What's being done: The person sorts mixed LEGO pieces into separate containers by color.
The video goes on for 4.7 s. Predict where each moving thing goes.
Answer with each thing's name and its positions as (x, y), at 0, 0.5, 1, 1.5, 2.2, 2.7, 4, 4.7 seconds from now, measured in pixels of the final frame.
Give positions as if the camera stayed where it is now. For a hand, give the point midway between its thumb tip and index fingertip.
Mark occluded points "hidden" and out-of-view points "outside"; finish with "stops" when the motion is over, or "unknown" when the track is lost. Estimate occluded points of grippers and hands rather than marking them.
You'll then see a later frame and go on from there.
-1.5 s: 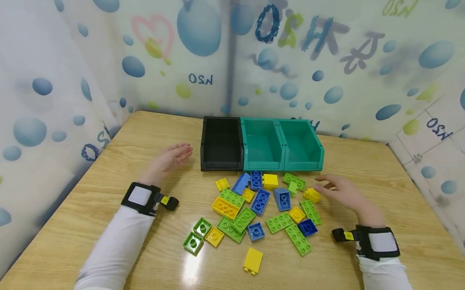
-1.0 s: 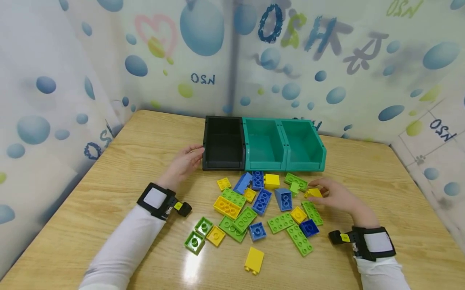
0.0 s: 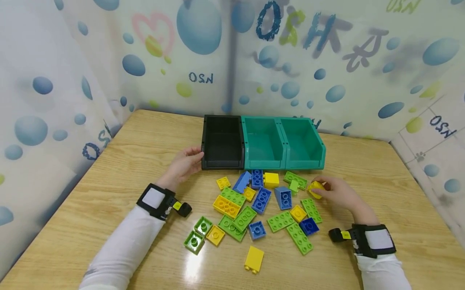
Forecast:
yellow sloped brick: (315, 189) (317, 171) (304, 150) (295, 154) stops
right hand: (308, 186) (314, 167) (302, 147) (292, 150) (288, 151) (295, 145) (289, 183) (286, 188)

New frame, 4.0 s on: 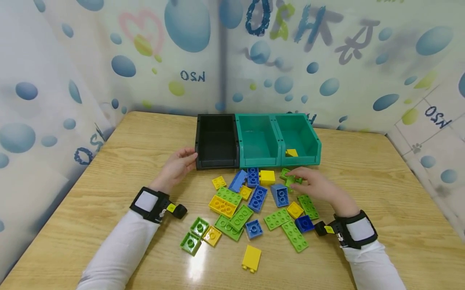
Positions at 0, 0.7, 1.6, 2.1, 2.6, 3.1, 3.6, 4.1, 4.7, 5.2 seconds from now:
small lime green brick: (289, 184) (289, 184) (290, 183) (293, 168) (270, 133) (255, 144) (251, 151) stops
right hand: (285, 181) (282, 186) (285, 180) (289, 168) (267, 132) (250, 143) (245, 150) (242, 151) (253, 145) (281, 154)

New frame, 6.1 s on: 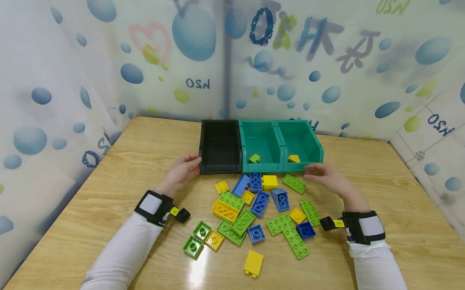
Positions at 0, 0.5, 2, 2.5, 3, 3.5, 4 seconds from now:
lime green 2x4 plate: (294, 184) (293, 184) (296, 180) (294, 162) (275, 148) (269, 154) (261, 157)
right hand: (300, 172) (293, 180) (296, 174) (296, 157) (274, 147) (261, 155) (255, 158)

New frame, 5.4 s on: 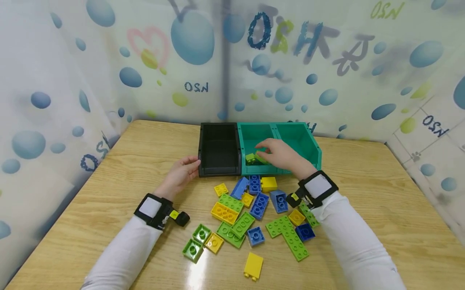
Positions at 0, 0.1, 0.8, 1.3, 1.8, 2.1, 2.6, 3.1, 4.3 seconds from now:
blue sloped brick: (278, 201) (278, 201) (278, 201) (278, 201) (279, 201) (278, 203) (279, 202) (282, 199) (225, 153)
right hand: (252, 152) (259, 153) (295, 174) (288, 178) (275, 197) (271, 199) (270, 201) (273, 197) (219, 157)

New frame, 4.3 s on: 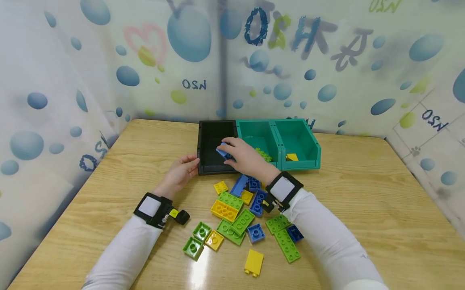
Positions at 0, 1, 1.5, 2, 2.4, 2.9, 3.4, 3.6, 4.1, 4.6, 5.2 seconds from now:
blue sloped brick: (224, 151) (224, 157) stops
lime green 2x4 plate: (309, 213) (309, 213) (309, 213) (309, 213) (309, 213) (309, 213) (309, 213) (309, 211) (310, 211) (313, 210) (310, 197)
right hand: (217, 155) (211, 167) (209, 160) (252, 154) (273, 164) (289, 180) (297, 200) (296, 210) (298, 212) (303, 208) (300, 195)

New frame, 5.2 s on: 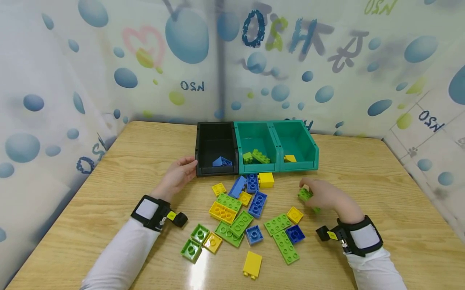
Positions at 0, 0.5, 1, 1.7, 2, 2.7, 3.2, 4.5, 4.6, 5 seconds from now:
lime green 2x4 plate: (308, 198) (295, 180) (271, 153) (252, 152) (252, 151) (256, 148) stops
right hand: (298, 196) (290, 179) (265, 155) (251, 159) (248, 157) (243, 154) (265, 166) (281, 216) stops

